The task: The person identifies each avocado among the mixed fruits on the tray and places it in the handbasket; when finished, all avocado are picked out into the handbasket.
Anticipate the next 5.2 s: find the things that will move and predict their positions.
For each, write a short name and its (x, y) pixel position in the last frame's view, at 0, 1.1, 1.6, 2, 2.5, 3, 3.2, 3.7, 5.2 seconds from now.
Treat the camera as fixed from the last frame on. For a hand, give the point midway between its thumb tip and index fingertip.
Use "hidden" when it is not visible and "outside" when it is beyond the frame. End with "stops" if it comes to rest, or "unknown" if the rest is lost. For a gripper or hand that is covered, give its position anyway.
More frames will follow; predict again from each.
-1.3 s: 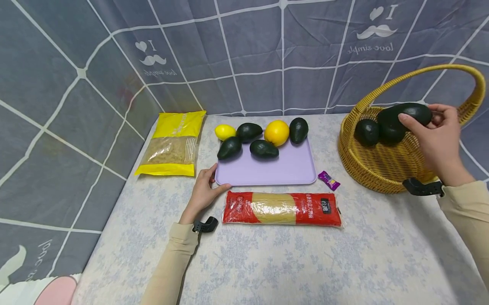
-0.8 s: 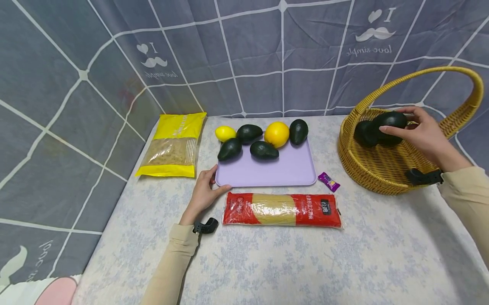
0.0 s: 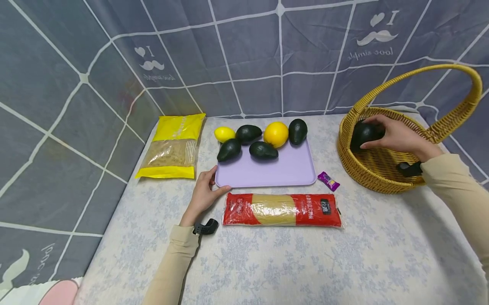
dark green avocado: (368, 134) (361, 135) (360, 138) (360, 139) stops
right hand: (361, 135) (354, 132) (354, 133) (356, 133) (358, 135) (361, 134) (364, 133) (381, 123) (326, 111)

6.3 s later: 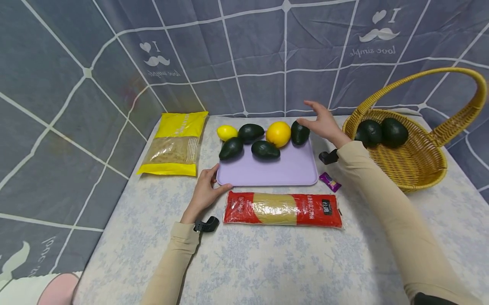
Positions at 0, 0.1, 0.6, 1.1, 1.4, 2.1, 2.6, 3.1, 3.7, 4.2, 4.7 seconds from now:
dark green avocado: (300, 132) (300, 132) (300, 132) (300, 132) (301, 132) (301, 133) (302, 135) (303, 138) (305, 145) (307, 137) (334, 123)
right hand: (300, 110) (299, 112) (296, 121) (295, 125) (295, 126) (296, 129) (296, 132) (297, 136) (299, 140) (301, 134) (331, 120)

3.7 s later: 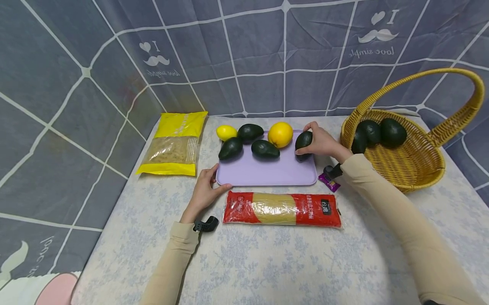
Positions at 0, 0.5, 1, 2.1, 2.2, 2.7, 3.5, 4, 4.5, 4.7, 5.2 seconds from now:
dark green avocado: (304, 145) (306, 137) (334, 123) (412, 112) (410, 112) (392, 127) (380, 142) (379, 149) stops
right hand: (299, 141) (300, 134) (330, 120) (412, 106) (409, 106) (384, 122) (373, 141) (372, 146) (373, 146) (374, 146) (377, 141)

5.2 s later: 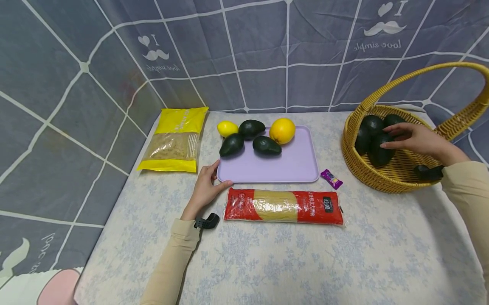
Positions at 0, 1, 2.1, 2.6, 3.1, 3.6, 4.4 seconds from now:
right hand: (382, 138) (407, 112) (333, 124) (295, 131) (273, 134) (262, 141) (261, 143)

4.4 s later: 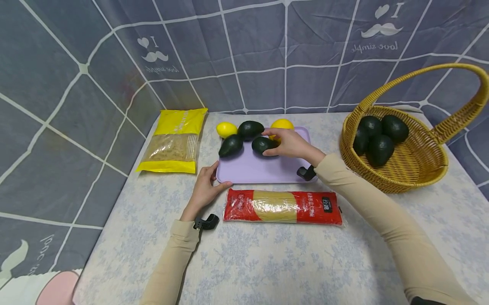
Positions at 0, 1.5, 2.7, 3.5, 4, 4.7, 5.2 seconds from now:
right hand: (260, 144) (258, 146) (253, 149) (252, 152) (252, 155) (257, 153) (258, 139)

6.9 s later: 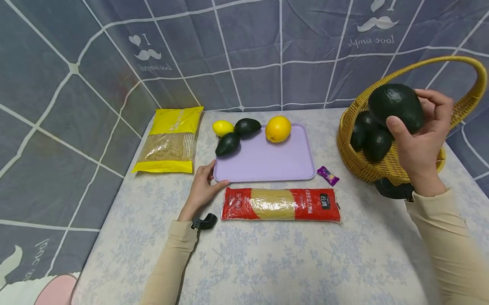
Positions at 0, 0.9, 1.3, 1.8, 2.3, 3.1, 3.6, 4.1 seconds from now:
dark green avocado: (397, 108) (426, 119) (420, 126) (414, 134) (407, 140) stops
right hand: (399, 104) (425, 111) (412, 121) (413, 130) (405, 140) (399, 137) (401, 133) (401, 133)

